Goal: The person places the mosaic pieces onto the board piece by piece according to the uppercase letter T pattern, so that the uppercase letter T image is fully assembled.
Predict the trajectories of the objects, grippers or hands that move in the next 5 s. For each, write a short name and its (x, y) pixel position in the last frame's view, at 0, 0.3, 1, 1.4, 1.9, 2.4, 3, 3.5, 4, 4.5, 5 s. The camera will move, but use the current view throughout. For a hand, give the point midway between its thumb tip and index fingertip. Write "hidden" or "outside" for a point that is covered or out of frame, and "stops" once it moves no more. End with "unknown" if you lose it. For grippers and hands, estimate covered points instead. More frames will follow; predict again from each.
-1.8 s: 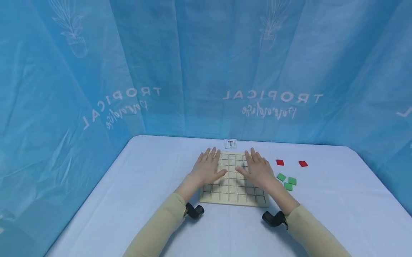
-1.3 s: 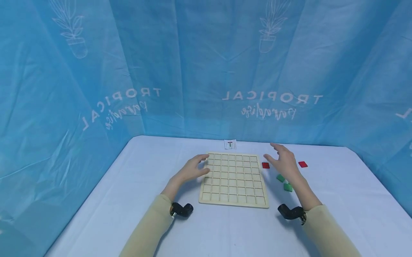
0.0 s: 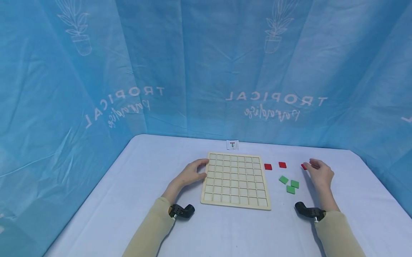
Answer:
red square tile: (304, 166) (305, 166) (306, 161) (296, 151) (270, 148) (243, 153) (231, 155) (227, 159) (227, 162) stops
right hand: (303, 161) (302, 164) (302, 160) (291, 150) (265, 146) (238, 152) (226, 154) (222, 158) (222, 161) (221, 158) (236, 147)

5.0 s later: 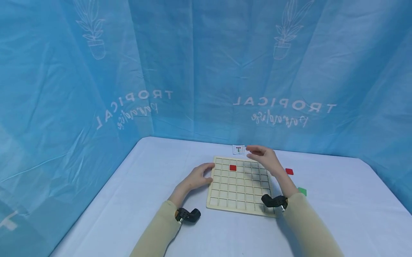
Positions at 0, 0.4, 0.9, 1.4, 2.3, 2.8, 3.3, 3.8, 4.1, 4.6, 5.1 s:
red square tile: (290, 171) (290, 171) (290, 171) (290, 171) (285, 160) (265, 157) (247, 158) (242, 161) (241, 165) (240, 168) (240, 168)
right hand: (243, 151) (269, 152) (283, 161) (285, 168) (280, 159) (261, 156) (243, 157) (239, 160) (238, 163) stops

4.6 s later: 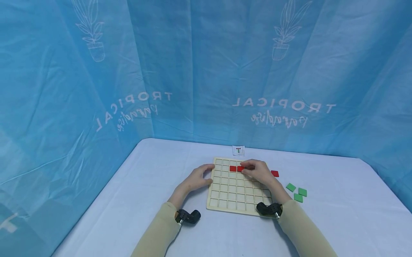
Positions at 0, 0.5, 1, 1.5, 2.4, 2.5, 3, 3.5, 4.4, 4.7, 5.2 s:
red square tile: (275, 173) (275, 173) (275, 173) (275, 173) (275, 173) (275, 173) (275, 173) (275, 174) (277, 173) (281, 167) (270, 162)
right hand: (236, 167) (236, 166) (237, 156) (253, 152) (274, 160) (273, 162) (272, 169) (272, 172) (273, 170) (277, 165) (267, 159)

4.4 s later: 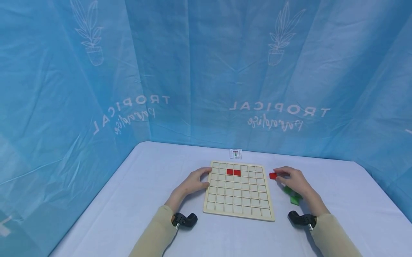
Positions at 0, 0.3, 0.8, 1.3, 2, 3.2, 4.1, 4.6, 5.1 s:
red square tile: (273, 176) (277, 170) (266, 165) (254, 163) (247, 164) (245, 173) stops
right hand: (270, 173) (273, 167) (263, 162) (251, 161) (245, 163) (242, 171) (242, 168) (242, 169) (252, 156)

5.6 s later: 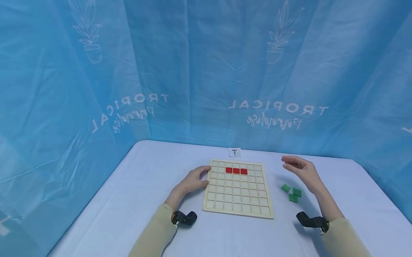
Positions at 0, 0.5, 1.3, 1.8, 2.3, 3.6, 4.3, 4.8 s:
green square tile: (297, 192) (297, 192) (297, 192) (297, 192) (297, 192) (272, 160) (247, 161) (240, 165)
right hand: (277, 160) (295, 171) (297, 184) (293, 188) (293, 189) (270, 159) (244, 159) (237, 163)

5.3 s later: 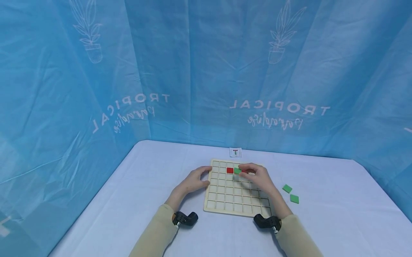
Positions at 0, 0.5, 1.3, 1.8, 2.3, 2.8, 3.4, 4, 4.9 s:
green square tile: (287, 188) (287, 188) (287, 188) (287, 188) (287, 188) (287, 188) (287, 188) (287, 188) (294, 173)
right hand: (234, 170) (234, 174) (233, 176) (243, 161) (275, 156) (293, 168) (287, 181) (284, 185) (290, 173)

